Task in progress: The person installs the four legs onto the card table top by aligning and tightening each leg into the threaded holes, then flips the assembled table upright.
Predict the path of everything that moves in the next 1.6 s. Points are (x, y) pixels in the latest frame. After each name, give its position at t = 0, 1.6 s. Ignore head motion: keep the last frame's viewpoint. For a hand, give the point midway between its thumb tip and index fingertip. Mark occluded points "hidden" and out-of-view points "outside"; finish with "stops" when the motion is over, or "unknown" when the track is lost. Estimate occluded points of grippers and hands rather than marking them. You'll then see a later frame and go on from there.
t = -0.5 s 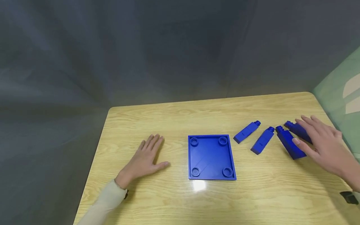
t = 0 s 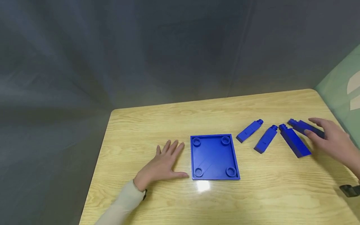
left hand: (189, 158) (198, 159)

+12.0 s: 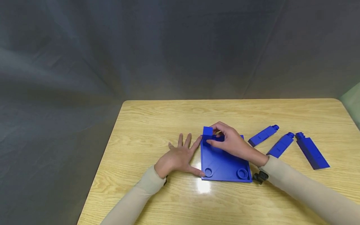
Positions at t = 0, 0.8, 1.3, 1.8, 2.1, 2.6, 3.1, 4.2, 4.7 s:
right hand: (212, 137) (213, 139) (213, 138) (211, 137) (213, 139) (213, 138) (214, 138) (223, 137) (255, 133)

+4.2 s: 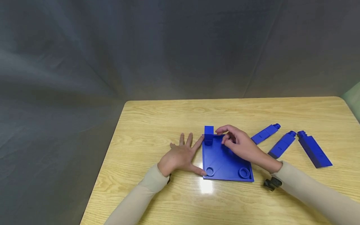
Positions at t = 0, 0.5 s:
right hand: (223, 136) (256, 132)

